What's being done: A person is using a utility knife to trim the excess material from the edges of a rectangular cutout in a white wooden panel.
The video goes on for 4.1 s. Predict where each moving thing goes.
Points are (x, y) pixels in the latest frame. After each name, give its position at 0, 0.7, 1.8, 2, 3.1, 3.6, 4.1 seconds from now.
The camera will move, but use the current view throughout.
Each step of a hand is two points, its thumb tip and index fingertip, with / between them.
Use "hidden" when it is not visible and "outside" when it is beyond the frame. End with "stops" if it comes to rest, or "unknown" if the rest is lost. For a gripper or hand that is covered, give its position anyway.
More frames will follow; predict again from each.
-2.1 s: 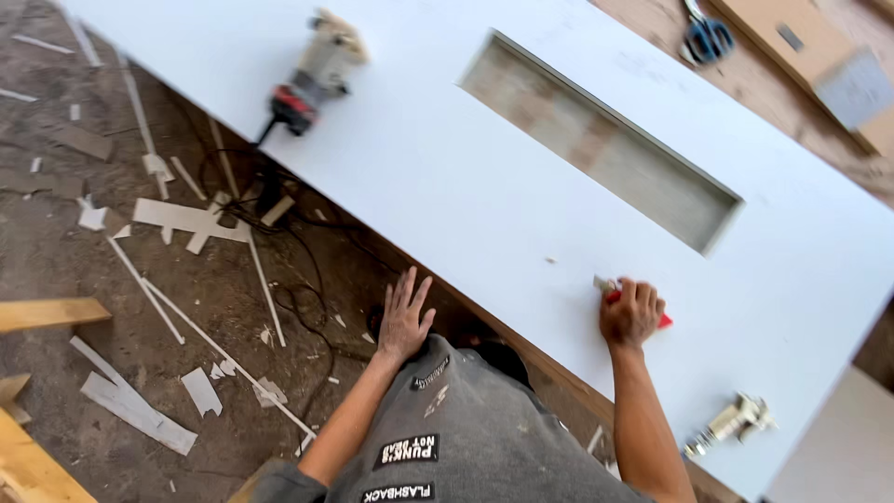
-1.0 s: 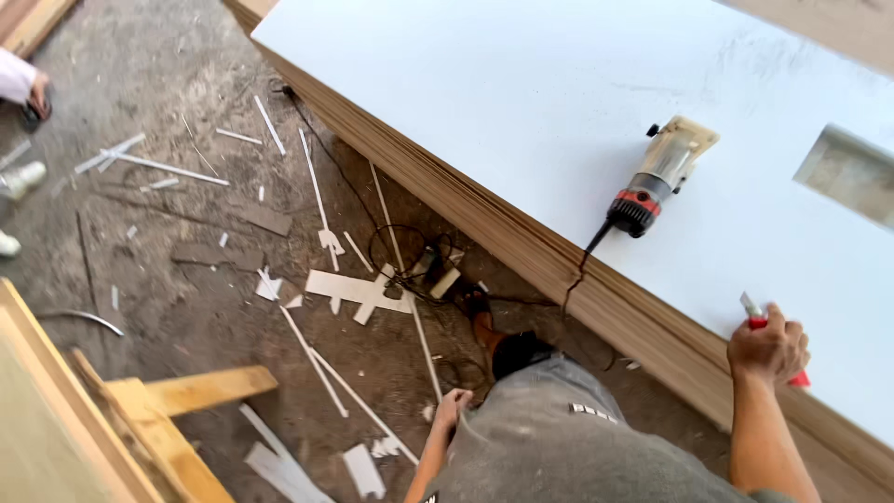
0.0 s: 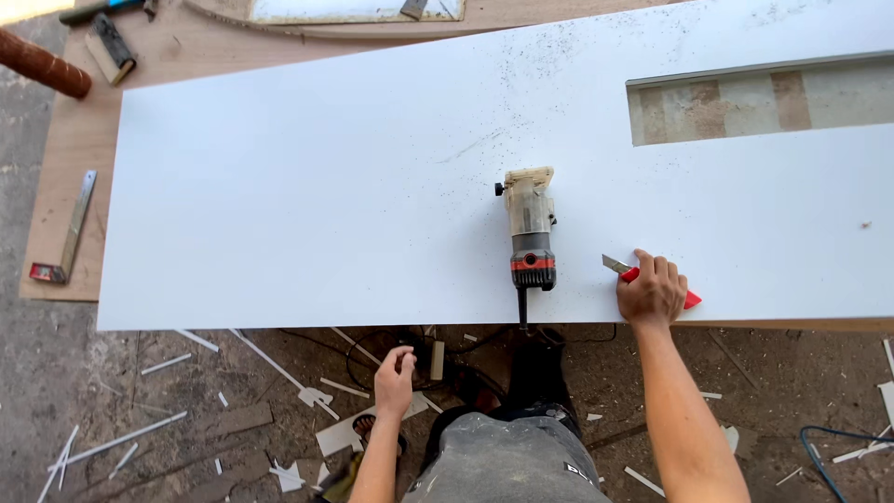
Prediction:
red utility knife: (652, 284) (757, 176) (780, 143) (776, 149) (862, 196) outside outside
pale lavender cloth: hidden outside outside outside (401, 49) (401, 49) hidden
left hand: (409, 354)/(414, 351) (589, 108)/(587, 114) outside (445, 26)/(427, 6) (638, 138)/(622, 108) (672, 126)/(637, 115) outside
right hand: (636, 270)/(638, 253) (729, 170)/(734, 169) (751, 137)/(757, 138) (747, 142)/(754, 142) (852, 202)/(857, 180) outside outside

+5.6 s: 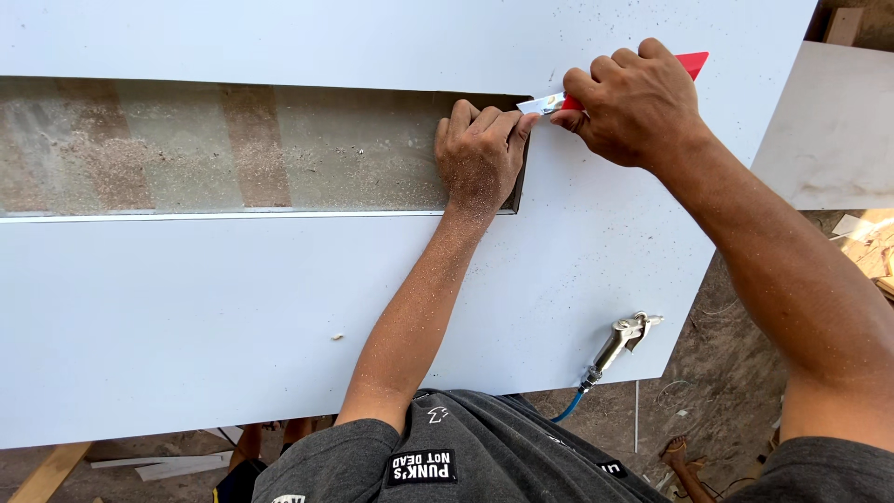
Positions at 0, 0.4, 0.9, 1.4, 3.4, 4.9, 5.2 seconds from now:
red utility knife: (617, 87) (614, 83) (618, 57) (578, 52) hidden (629, 147) (631, 132)
left hand: (535, 112)/(513, 128) (533, 111)/(512, 130) (521, 124)/(499, 101) (528, 92)/(520, 91) (530, 94)/(525, 97) (521, 83)/(517, 108) (454, 100)/(459, 114)
right hand: (550, 111)/(589, 92) (534, 110)/(584, 92) (558, 77)/(569, 74) (535, 71)/(561, 58) unknown

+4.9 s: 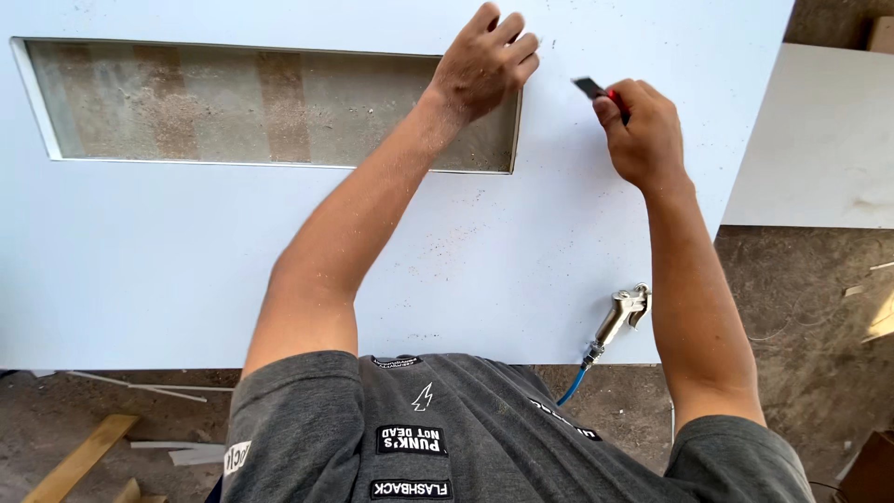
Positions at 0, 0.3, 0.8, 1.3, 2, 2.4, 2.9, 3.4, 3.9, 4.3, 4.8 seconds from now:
red utility knife: (616, 105) (616, 91) (602, 55) (605, 53) (608, 48) (637, 83) (593, 237) (509, 313) (386, 376) (335, 415) (63, 350)
left hand: (510, 43)/(508, 68) (441, 45)/(447, 61) (501, 104)/(490, 85) (522, 75)/(515, 83) (523, 72)/(517, 77) (510, 74)/(518, 57) (536, 32)/(538, 54) (347, 267)/(324, 239) (218, 288)/(167, 270) (178, 239)/(119, 206) (25, 138)/outside
right hand: (605, 98)/(606, 110) (574, 86)/(574, 65) (587, 61)/(555, 68) (576, 57)/(555, 64) (569, 55)/(554, 59) (636, 85)/(624, 75) (599, 237)/(592, 219) (514, 304)/(517, 271) (418, 373)/(388, 343) (319, 416)/(312, 373) (28, 328)/(34, 298)

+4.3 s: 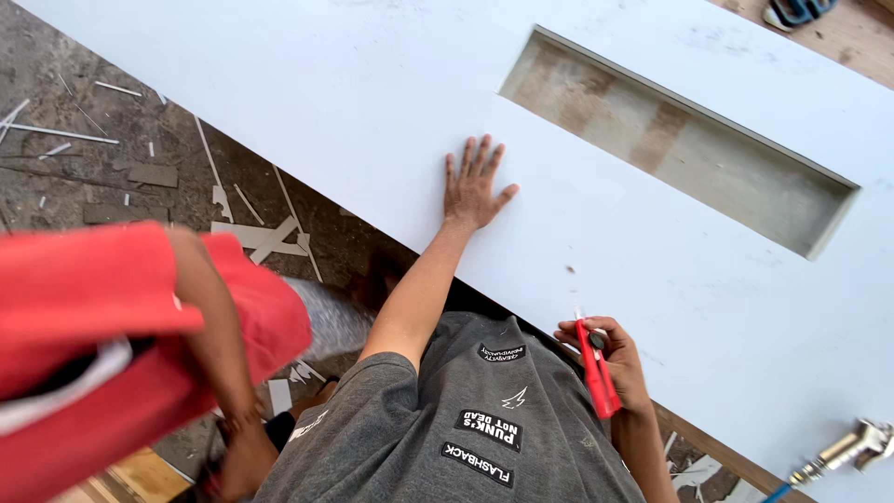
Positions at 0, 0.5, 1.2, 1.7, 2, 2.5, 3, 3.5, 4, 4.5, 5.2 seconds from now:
red utility knife: (594, 363) (518, 187) (465, 96) (464, 108) (466, 106) (467, 103) (467, 100) (465, 101) (466, 106) (468, 92) (469, 40)
left hand: (515, 184)/(501, 144) (487, 81)/(478, 42) (449, 105)/(457, 100) (467, 126)/(468, 81) (472, 118)/(472, 85) (474, 115)/(474, 83) (475, 113)/(474, 83) (472, 107)/(473, 80) (473, 110)/(473, 81) (471, 99)/(472, 68) (463, 24)/(453, 29)
right hand: (584, 355)/(587, 320) (503, 164)/(513, 151) (451, 85)/(458, 102) (453, 96)/(456, 110) (453, 93)/(458, 108) (454, 92)/(458, 106) (454, 87)/(459, 105) (454, 88)/(458, 105) (454, 94)/(459, 109) (454, 83)/(461, 96) (511, 78)/(508, 74)

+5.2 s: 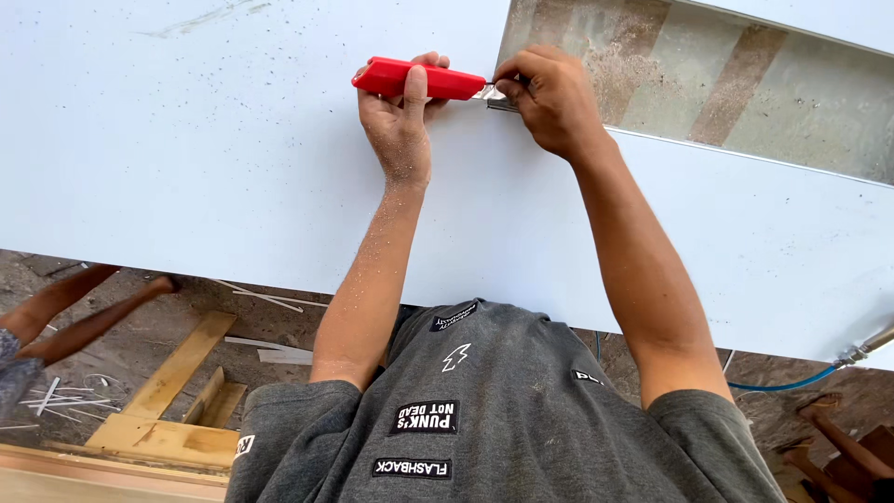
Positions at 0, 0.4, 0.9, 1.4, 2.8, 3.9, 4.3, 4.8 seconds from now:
red utility knife: (433, 84) (429, 89) (429, 93) (430, 104) (424, 108) stops
left hand: (416, 70)/(397, 64) (418, 75)/(392, 74) (413, 79)/(393, 77) (417, 92)/(400, 86) (410, 99)/(394, 100) (407, 98)/(391, 92) (417, 104)/(398, 98) (406, 103)/(390, 94)
right hand: (502, 84)/(497, 83) (499, 88)/(500, 88) (503, 81)/(501, 90) (512, 86)/(506, 97) (504, 89)/(501, 105) stops

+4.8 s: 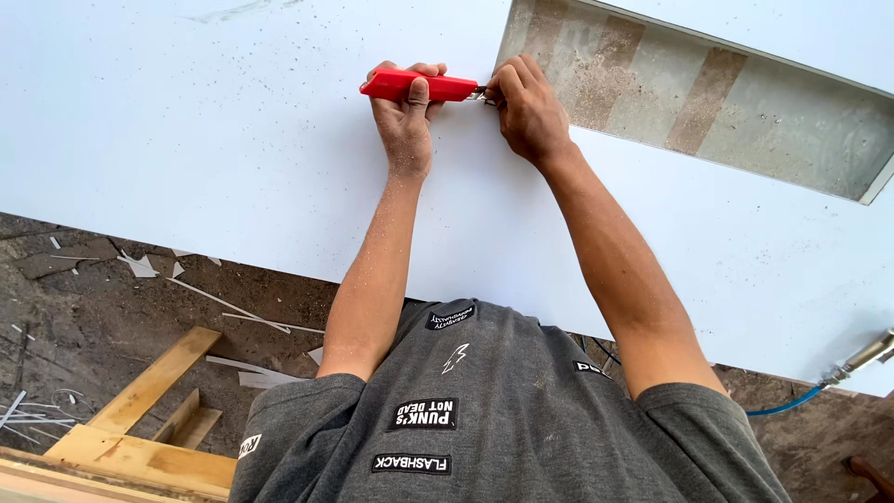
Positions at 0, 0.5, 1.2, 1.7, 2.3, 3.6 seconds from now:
red utility knife: (430, 88) (432, 89) (428, 91) (446, 71) (622, 210) (652, 352)
left hand: (418, 76)/(404, 70) (422, 80)/(407, 76) (420, 84)/(405, 81) (452, 67)/(440, 65) (646, 468)/(665, 396) (479, 91)/(498, 70)
right hand: (504, 83)/(497, 90) (498, 84)/(500, 94) (499, 84)/(499, 96) (511, 83)/(512, 62) (596, 221)/(609, 201) (650, 351)/(651, 344)

